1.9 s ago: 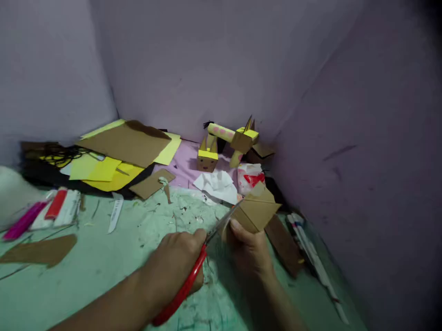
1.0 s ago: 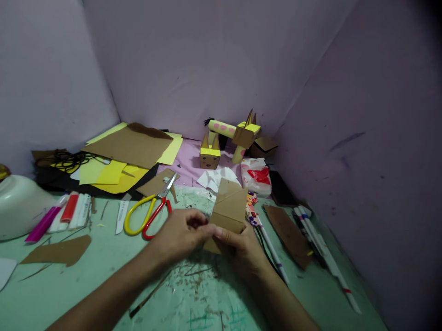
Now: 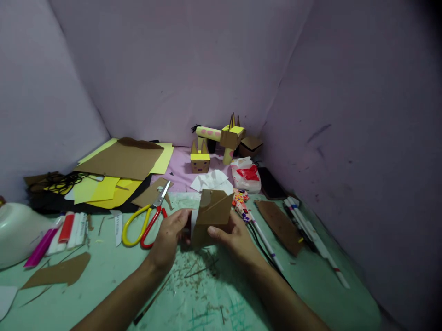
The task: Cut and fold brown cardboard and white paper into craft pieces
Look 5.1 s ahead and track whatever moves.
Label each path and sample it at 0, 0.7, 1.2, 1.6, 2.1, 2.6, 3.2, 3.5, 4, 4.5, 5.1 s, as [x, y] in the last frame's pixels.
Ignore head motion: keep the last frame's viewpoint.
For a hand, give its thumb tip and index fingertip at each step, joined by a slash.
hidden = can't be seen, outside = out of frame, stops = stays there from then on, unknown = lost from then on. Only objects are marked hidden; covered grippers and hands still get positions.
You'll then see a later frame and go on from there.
scissors with red and yellow handles: [151, 213] [151, 213] [151, 213] [151, 213] [151, 213] [156, 210] [136, 201] [169, 219] [170, 223] [170, 226] [171, 229]
brown cardboard strip with white backing: [211, 219] [195, 256] [195, 233] [195, 232] [196, 221] [219, 218] [220, 201] [225, 198] [222, 199] [213, 205] [213, 206]
left hand: [193, 210]/[199, 217] [190, 218]/[189, 218] [187, 211]/[186, 221] [189, 218]/[188, 222] [171, 197]/[169, 202] [144, 226]/[151, 220] [152, 193]/[152, 197] [173, 224]/[180, 203] unknown
right hand: [208, 228]/[209, 207] [215, 281]/[201, 271] [202, 242]/[210, 256] [201, 242]/[215, 253] [210, 229]/[208, 233] [224, 197]/[219, 203] [228, 184]/[222, 186] [234, 182]/[228, 185] [234, 186]/[228, 185] [225, 192]/[219, 192] [226, 192]/[219, 194]

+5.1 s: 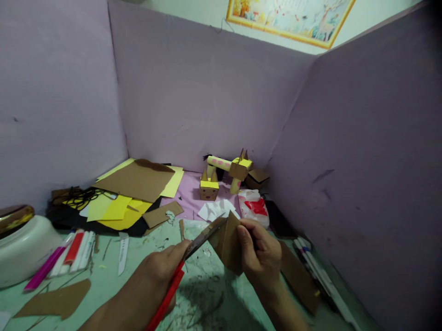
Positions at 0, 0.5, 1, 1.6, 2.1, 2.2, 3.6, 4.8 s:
scissors with red and yellow handles: [184, 261] [186, 259] [184, 259] [184, 258] [183, 262] [184, 262] [169, 242] [153, 243]
brown cardboard strip with white backing: [229, 241] [229, 240] [230, 240] [230, 240] [230, 240] [230, 240] [225, 239] [212, 278]
left hand: [172, 280]/[198, 253] [182, 269]/[202, 245] [183, 271]/[202, 242] [177, 274]/[202, 246] [174, 278]/[202, 259] [175, 277]/[200, 257] [174, 242]/[177, 240] [193, 307]/[206, 307]
right hand: [241, 228]/[235, 229] [241, 228]/[235, 228] [245, 227]/[239, 226] [244, 228]/[237, 228] [245, 227]/[239, 227] [244, 228]/[238, 228] [237, 224]/[231, 227] [230, 310]/[217, 303]

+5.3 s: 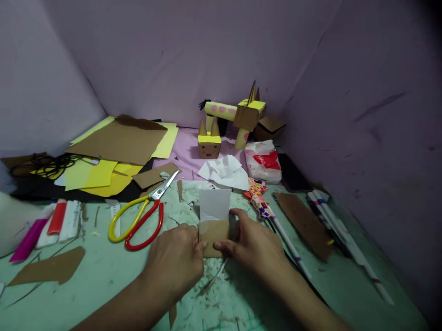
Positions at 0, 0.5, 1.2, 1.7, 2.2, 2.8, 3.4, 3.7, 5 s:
brown cardboard strip with white backing: [214, 225] [215, 231] [211, 242] [216, 261] [216, 237] [215, 228] [218, 231] [227, 228] [237, 225]
left hand: [198, 241]/[194, 251] [203, 241]/[203, 229] [206, 230]/[206, 224] [204, 249]/[211, 250] [211, 239]/[209, 245] [218, 233]/[213, 245] [210, 239]/[207, 250] [146, 225]/[153, 210] unknown
right hand: [219, 243]/[228, 215] [221, 243]/[224, 225] [229, 230]/[215, 215] [216, 253]/[210, 248] [215, 236]/[220, 235] [224, 247]/[215, 248] [219, 229]/[215, 225] [227, 223]/[225, 217] [236, 225]/[239, 230]

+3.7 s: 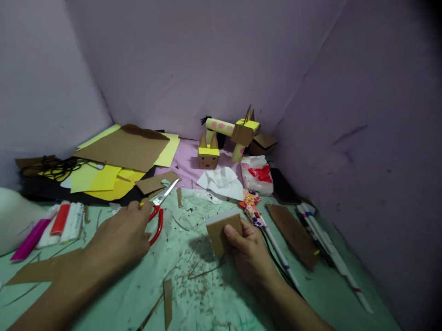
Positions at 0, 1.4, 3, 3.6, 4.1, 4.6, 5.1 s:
scissors with red and yellow handles: [153, 208] hidden [190, 248] [187, 253] [181, 249] [155, 209] [147, 216]
brown cardboard strip with white backing: [224, 234] [233, 231] [229, 237] [229, 237] [223, 235] [225, 233] [218, 237]
right hand: [225, 228]/[223, 224] [233, 231]/[235, 235] [227, 239]/[231, 244] [225, 235]/[227, 236] [222, 230]/[222, 226] [226, 230]/[223, 227] [214, 253]/[215, 227]

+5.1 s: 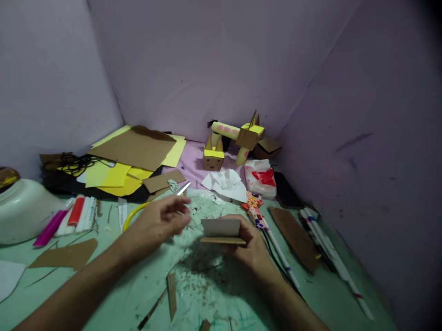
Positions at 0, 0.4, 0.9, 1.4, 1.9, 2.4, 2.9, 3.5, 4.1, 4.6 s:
brown cardboard strip with white backing: [222, 234] [206, 227] [206, 226] [204, 244] [203, 261] [206, 256] [215, 243] [208, 241] [200, 242] [202, 242]
left hand: [191, 213]/[190, 202] [200, 219]/[205, 211] [193, 215]/[197, 215] [200, 217]/[211, 221] [200, 225]/[200, 219] [196, 223]/[198, 215] [191, 236]/[208, 209] [184, 233]/[211, 214] [196, 227]/[196, 206] [196, 226]/[198, 206]
right hand: [218, 248]/[219, 224] [232, 261]/[221, 204] [216, 251]/[222, 247] [216, 262]/[220, 264] [227, 284]/[227, 273] [215, 265]/[213, 256] [229, 249]/[225, 251] [223, 263]/[220, 247] [224, 261]/[217, 268] [224, 258]/[222, 263]

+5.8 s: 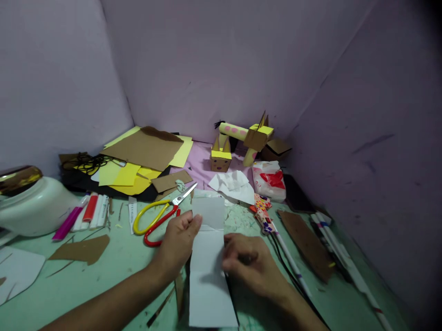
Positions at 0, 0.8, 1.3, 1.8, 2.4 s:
scissors with red and yellow handles: [166, 211] [173, 207] [177, 219] [191, 239] [193, 240]
brown cardboard strip with white backing: [209, 261] [246, 272] [248, 264] [255, 262] [252, 263]
left hand: [210, 214]/[203, 228] [168, 217]/[170, 212] [190, 212]/[187, 211] [176, 257]/[200, 222] [188, 254]/[202, 220]
right hand: [223, 258]/[227, 269] [229, 228]/[229, 226] [235, 226]/[232, 226] [247, 224]/[242, 227] [246, 228]/[240, 229]

